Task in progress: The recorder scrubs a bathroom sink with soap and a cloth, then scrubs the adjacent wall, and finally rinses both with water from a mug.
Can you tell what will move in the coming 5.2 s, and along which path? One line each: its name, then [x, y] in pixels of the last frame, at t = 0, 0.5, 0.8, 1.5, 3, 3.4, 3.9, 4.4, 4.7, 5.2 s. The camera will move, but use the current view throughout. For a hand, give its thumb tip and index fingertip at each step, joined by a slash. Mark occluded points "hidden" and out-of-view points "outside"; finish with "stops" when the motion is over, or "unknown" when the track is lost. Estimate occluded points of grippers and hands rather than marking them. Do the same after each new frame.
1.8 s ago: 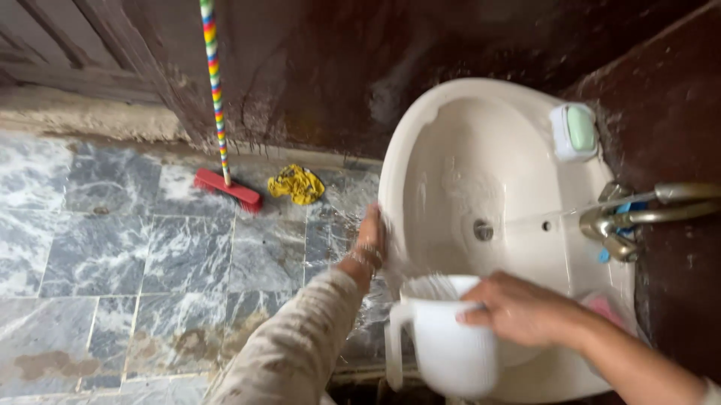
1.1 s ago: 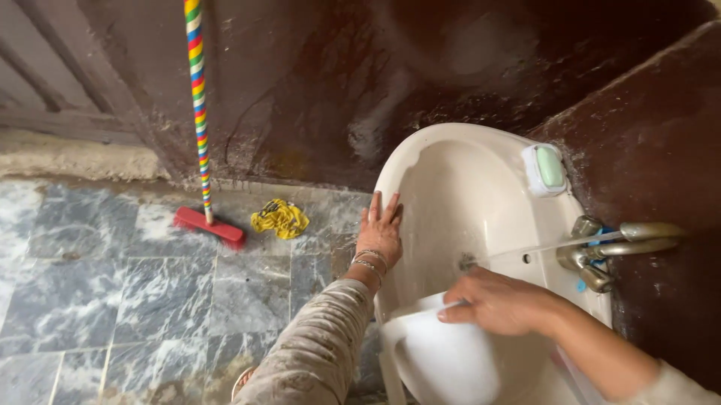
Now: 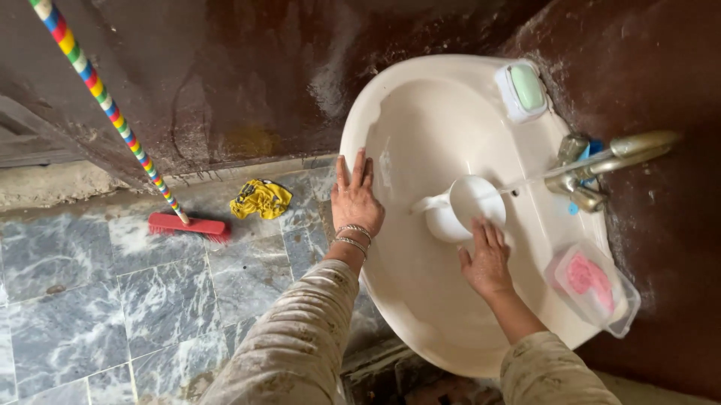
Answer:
white plastic mug: [464, 209] [465, 205] [465, 205] [465, 205] [489, 189] [470, 197] [512, 184] [508, 185] [510, 177] [511, 196]
pink scrubbing cloth: [588, 279] [588, 279] [588, 279] [588, 279] [610, 257] [616, 254] [543, 207] [547, 170] [534, 214] [495, 210]
left hand: [367, 199]/[367, 158] [365, 193]/[365, 152] [369, 186]/[371, 148] [371, 186]/[371, 148] [474, 221]/[465, 212] [474, 175]/[465, 179] [502, 163]/[501, 185] [493, 167]/[479, 202] [504, 173]/[479, 204] [502, 184]/[480, 208]
right hand: [461, 247]/[470, 226] [454, 329]/[453, 320] [461, 324]/[458, 318] [468, 326]/[467, 322] [596, 252]/[607, 260] [603, 250]/[623, 252] [534, 215]/[542, 198] [542, 181]/[541, 168] [554, 190]/[557, 170] [512, 163]/[505, 161]

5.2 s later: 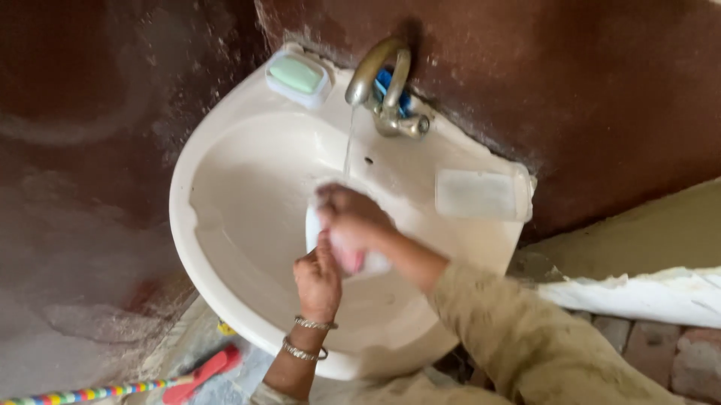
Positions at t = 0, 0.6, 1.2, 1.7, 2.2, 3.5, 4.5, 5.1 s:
white plastic mug: [344, 234] [347, 235] [358, 237] [354, 236] [352, 232] [314, 243] [345, 264] [329, 256]
pink scrubbing cloth: [349, 250] [353, 269] [333, 278] [346, 268] [347, 237] [350, 243] [339, 234] [385, 208]
left hand: [324, 235]/[336, 260] [313, 228]/[348, 232] [290, 239]/[322, 220] [320, 241]/[335, 221] [341, 251]/[336, 244] [262, 230]/[277, 237] [317, 225]/[311, 252] [274, 221]/[274, 256]
right hand: [323, 207]/[323, 205] [326, 223]/[318, 220] [317, 234]/[317, 225] [326, 235]/[323, 221] [323, 203]/[319, 208] [346, 200]/[357, 186] [337, 218]/[346, 210] [382, 182]/[379, 182]

